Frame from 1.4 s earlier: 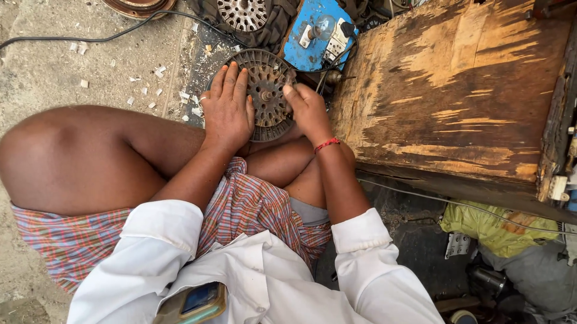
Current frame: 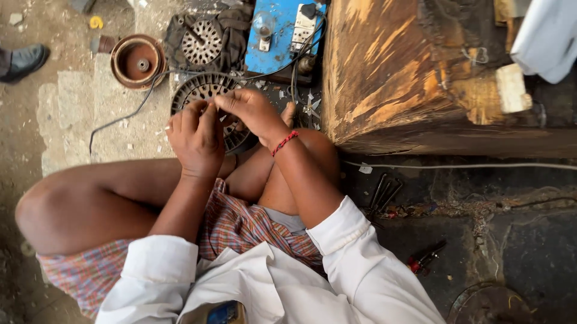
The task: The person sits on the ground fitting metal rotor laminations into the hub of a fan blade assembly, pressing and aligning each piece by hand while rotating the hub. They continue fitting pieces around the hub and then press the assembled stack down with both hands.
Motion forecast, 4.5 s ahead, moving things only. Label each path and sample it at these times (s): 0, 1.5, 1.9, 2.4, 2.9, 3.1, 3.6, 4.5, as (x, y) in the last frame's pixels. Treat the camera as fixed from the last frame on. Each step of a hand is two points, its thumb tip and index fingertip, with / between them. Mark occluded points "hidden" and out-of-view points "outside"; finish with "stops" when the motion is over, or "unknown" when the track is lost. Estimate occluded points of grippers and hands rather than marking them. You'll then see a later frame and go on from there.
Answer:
round slotted dark metal fan stator: (212, 112) (230, 115) stops
small brownish piece of sandpaper: (216, 104) (248, 110) (238, 111) (244, 110) (246, 109) (249, 105) (247, 106) (243, 111)
left hand: (214, 112)/(213, 101) (249, 133)/(226, 100) stops
right hand: (221, 99)/(219, 107) (247, 115)/(246, 109) (241, 115)/(237, 109) (246, 113)/(243, 108) (247, 113)/(245, 108) (250, 107)/(246, 102) (245, 109)/(244, 106) (246, 113)/(242, 109)

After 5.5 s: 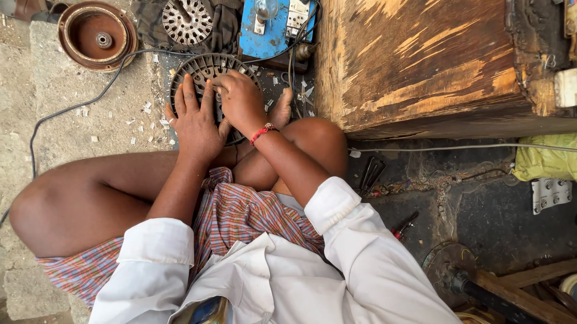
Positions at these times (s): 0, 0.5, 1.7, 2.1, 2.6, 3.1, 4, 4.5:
round slotted dark metal fan stator: (215, 98) (217, 99) (223, 107) (224, 108) (229, 107) stops
small brownish piece of sandpaper: (218, 88) (227, 92) (233, 99) (234, 100) (238, 100) (238, 99) stops
left hand: (232, 117)/(207, 83) (235, 119)/(210, 84) (233, 121)/(206, 81) (231, 120)/(209, 83) (235, 119)/(215, 82) stops
right hand: (222, 89)/(217, 85) (228, 95)/(223, 90) (234, 99)/(227, 97) (234, 101)/(229, 99) (241, 101)/(232, 98) (241, 101)/(232, 101) (245, 99)/(233, 97) (245, 98)/(237, 96)

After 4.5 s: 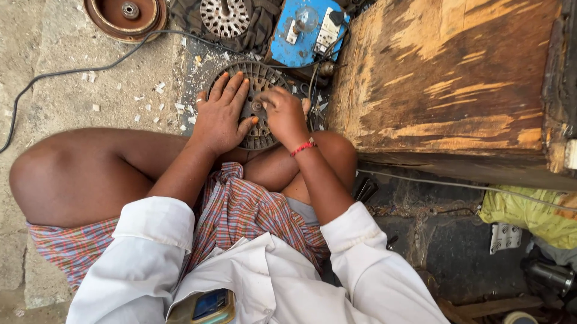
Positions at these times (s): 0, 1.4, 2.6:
small brownish piece of sandpaper: (262, 101) (280, 102) hidden
left hand: (255, 120)/(243, 80) (262, 116)/(250, 75) (272, 124)/(255, 76)
right hand: (265, 101)/(258, 98) (279, 106)/(275, 99) (282, 106)/(265, 101)

